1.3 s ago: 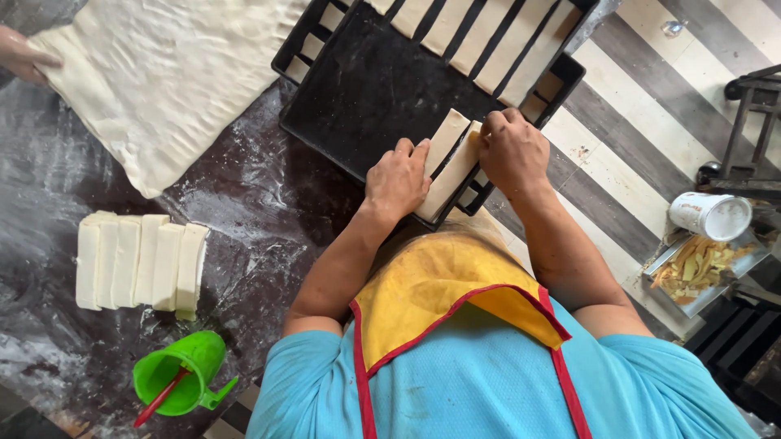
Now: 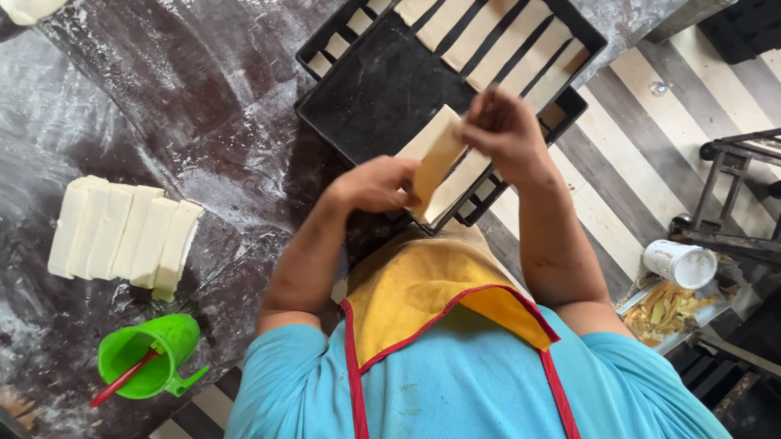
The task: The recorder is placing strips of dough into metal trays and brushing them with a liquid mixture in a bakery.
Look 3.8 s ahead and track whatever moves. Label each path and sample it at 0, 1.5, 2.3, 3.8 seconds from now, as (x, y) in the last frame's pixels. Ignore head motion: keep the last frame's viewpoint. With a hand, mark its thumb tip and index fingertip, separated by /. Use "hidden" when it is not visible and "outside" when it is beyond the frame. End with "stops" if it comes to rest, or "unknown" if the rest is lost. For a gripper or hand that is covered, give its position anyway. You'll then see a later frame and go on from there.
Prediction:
pale dough strip: (437, 166) (393, 88) (375, 98) (279, 144)
left hand: (418, 209)/(430, 183) (364, 127)/(351, 108) (350, 139)/(354, 115) (174, 288)/(129, 281)
right hand: (462, 129)/(470, 120) (459, 93)/(477, 67) (429, 127)/(431, 94) (161, 238)/(156, 222)

